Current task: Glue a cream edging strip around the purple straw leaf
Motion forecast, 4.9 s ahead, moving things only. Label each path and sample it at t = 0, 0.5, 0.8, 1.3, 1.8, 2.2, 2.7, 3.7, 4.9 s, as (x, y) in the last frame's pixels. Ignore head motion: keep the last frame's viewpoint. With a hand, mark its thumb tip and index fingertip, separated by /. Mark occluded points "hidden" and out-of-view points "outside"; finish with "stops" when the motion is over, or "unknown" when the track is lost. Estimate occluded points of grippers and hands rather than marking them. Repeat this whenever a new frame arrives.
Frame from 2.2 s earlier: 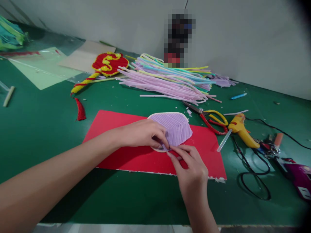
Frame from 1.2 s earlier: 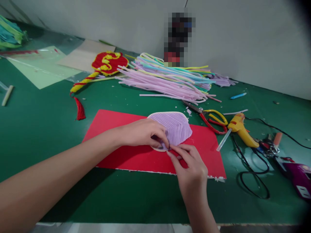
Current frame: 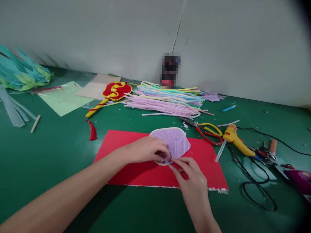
purple pipe-cleaner leaf: (171, 144) (171, 144) (171, 144) (171, 145) (171, 144) (171, 145) (168, 146) (183, 151) (166, 148)
left hand: (165, 161)/(168, 163) (163, 160)/(168, 162) (162, 157)/(166, 160) (162, 159)/(165, 161) (167, 161)/(165, 159) (164, 154)/(167, 158) (151, 136)/(147, 138) (165, 138)/(163, 138) (149, 140)/(150, 136)
right hand: (174, 165)/(171, 161) (174, 165)/(171, 161) (173, 165)/(172, 160) (173, 166)/(171, 161) (173, 166)/(171, 161) (174, 166)/(172, 162) (186, 155)/(184, 151) (198, 148)/(192, 148) (188, 124)/(185, 124)

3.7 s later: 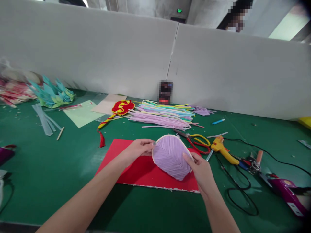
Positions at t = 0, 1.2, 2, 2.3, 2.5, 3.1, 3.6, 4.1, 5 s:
purple pipe-cleaner leaf: (172, 157) (160, 155) (161, 157) (161, 156) (161, 156) (161, 157) (161, 157) (160, 156) (162, 154)
cream pipe-cleaner strip: hidden hidden hidden hidden hidden hidden (166, 103) (161, 89) (175, 171)
left hand: (158, 145)/(157, 146) (147, 147)/(148, 145) (144, 144)/(146, 143) (144, 144)/(146, 143) (144, 144)/(146, 143) (144, 144)/(146, 142) (144, 144)/(146, 142) (143, 140)/(146, 138) (154, 157)/(155, 156)
right hand: (184, 154)/(182, 155) (177, 135)/(177, 135) unknown

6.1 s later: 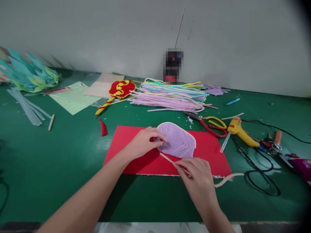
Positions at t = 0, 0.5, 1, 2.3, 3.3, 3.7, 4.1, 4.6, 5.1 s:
cream pipe-cleaner strip: (198, 181) (197, 180) (199, 180) (198, 180) (199, 180) (200, 179) (199, 173) stops
left hand: (163, 142)/(167, 143) (162, 144)/(166, 145) (162, 148)/(165, 149) (159, 152)/(163, 152) stops
right hand: (178, 165)/(176, 165) (178, 163)/(175, 164) (178, 162)/(176, 163) (178, 161)/(175, 163) (177, 160)/(176, 163) (179, 159)/(177, 161) (178, 158)/(176, 157) (178, 158)/(174, 154) (178, 157)/(174, 154)

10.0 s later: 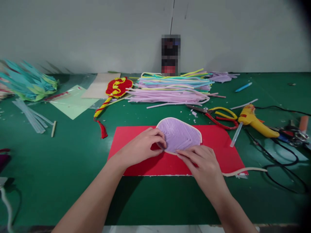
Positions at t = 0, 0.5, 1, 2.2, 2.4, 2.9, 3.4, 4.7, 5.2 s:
cream pipe-cleaner strip: (209, 169) (208, 168) (208, 168) (208, 168) (208, 168) (209, 168) (209, 168) (216, 172) (216, 173)
left hand: (163, 150)/(165, 151) (162, 151)/(165, 151) (163, 151)/(165, 151) (163, 151)/(165, 151) (162, 150)/(165, 151) (162, 150)/(165, 151) (162, 150)/(165, 151) (152, 123)/(158, 118) (161, 122)/(163, 118)

